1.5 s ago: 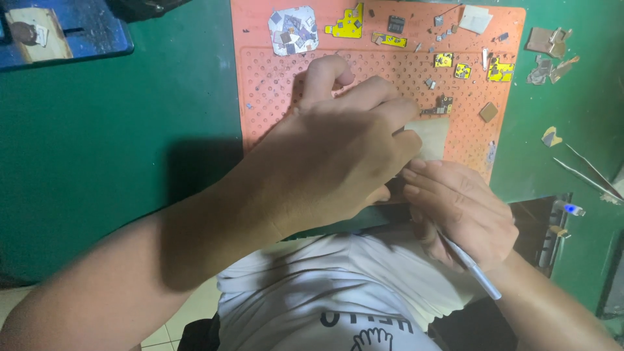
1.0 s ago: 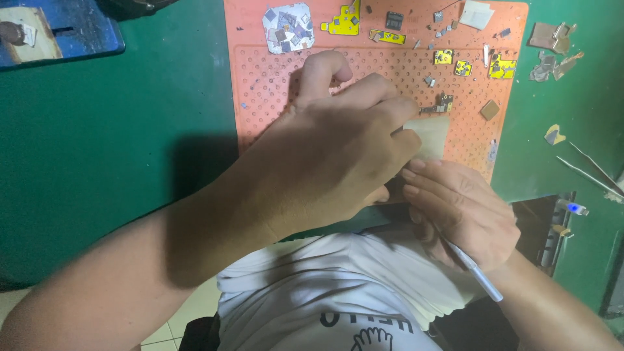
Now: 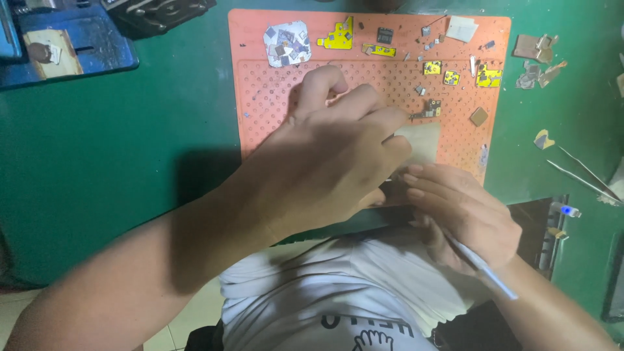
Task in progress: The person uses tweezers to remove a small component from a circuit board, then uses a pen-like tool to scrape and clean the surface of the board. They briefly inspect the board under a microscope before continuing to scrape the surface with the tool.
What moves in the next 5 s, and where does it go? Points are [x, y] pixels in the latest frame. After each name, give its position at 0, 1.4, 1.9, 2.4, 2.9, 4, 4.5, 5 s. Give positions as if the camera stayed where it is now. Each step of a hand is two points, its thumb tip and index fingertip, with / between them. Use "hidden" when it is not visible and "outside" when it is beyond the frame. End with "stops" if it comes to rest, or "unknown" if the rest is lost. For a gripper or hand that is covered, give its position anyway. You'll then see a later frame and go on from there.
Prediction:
silver pen-like craft knife: [462, 250] [485, 246] [461, 272] [434, 287] [486, 277] [424, 289] [408, 265] [405, 261]
black flex-cable circuit board: [425, 112] [401, 96] [397, 170] [400, 130] [406, 134] [411, 159] [404, 159] [402, 157]
folded beige cloth: [419, 146] [419, 146] [419, 146] [414, 165] [420, 174] [398, 152] [396, 143] [396, 143]
left hand: [372, 190]/[369, 165] [387, 138]/[371, 166] [360, 125]/[368, 145] [361, 127]/[414, 130] [376, 180]/[402, 140] [354, 177]/[384, 181] [356, 170]/[381, 166] [348, 166]/[376, 169]
right hand: [426, 216]/[415, 194] [438, 212]/[428, 191] [425, 259]/[408, 217] [389, 270]/[378, 231] [452, 248]/[443, 208] [389, 232]/[395, 213] [384, 221]/[386, 205] [381, 215]/[384, 203]

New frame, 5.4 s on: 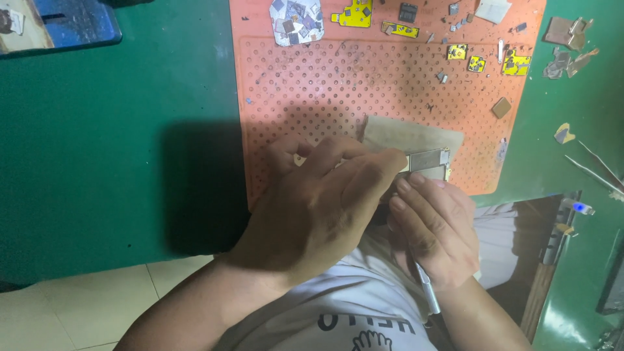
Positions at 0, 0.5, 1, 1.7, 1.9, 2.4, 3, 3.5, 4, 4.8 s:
silver pen-like craft knife: [419, 269] [418, 269] [417, 267] [415, 267] [416, 267] [413, 267] [411, 266] [407, 268] [411, 266] [444, 256]
black flex-cable circuit board: [424, 160] [425, 159] [425, 159] [423, 160] [418, 165] [411, 169] [412, 167] [416, 170] [420, 168] [407, 181]
left hand: [371, 169]/[398, 171] [372, 167]/[399, 170] [366, 170]/[398, 171] [361, 168]/[399, 169] [361, 168]/[390, 178] [344, 172]/[378, 192] [350, 168]/[383, 186] [350, 172]/[385, 189] [361, 177]/[400, 167] [350, 175]/[401, 176]
right hand: [392, 212]/[395, 204] [394, 206]/[395, 203] [395, 205]/[394, 204] [393, 206]/[391, 203] [398, 214]/[396, 203] [395, 220]/[393, 206] [394, 219]/[391, 207] [390, 209]/[388, 204] [397, 219]/[394, 206] [409, 224]/[410, 207]

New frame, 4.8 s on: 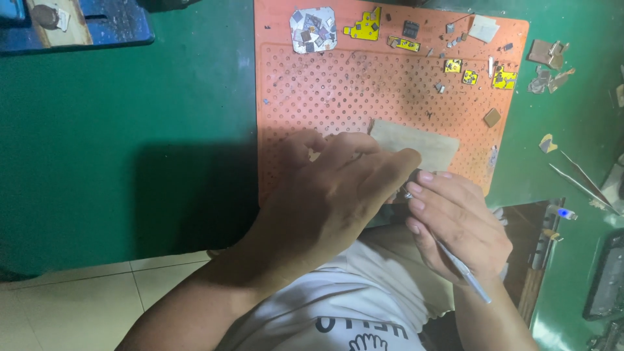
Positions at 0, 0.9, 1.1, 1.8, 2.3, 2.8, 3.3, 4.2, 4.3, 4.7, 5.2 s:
left hand: [360, 171]/[409, 171] [358, 168]/[404, 171] [358, 168]/[405, 169] [355, 169]/[401, 171] [358, 169]/[394, 179] [358, 171]/[401, 174] [359, 171]/[396, 181] [356, 171]/[396, 175] [355, 170]/[399, 173] [360, 173]/[400, 173] [361, 176]/[402, 180]

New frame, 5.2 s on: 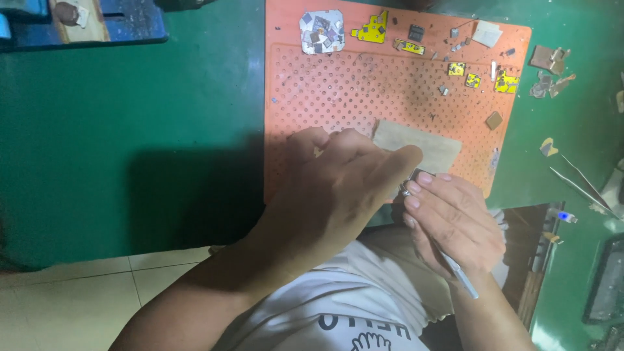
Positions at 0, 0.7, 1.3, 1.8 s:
silver pen-like craft knife: [445, 254] [545, 246] [611, 133] outside
black flex-cable circuit board: [416, 174] [422, 185] [439, 199] [542, 254]
left hand: [362, 173]/[403, 177] [408, 196]/[418, 163] [402, 191]/[418, 188] [523, 297]/[531, 254]
right hand: [408, 212]/[409, 204] [542, 238]/[493, 216] [609, 155]/[618, 157] outside

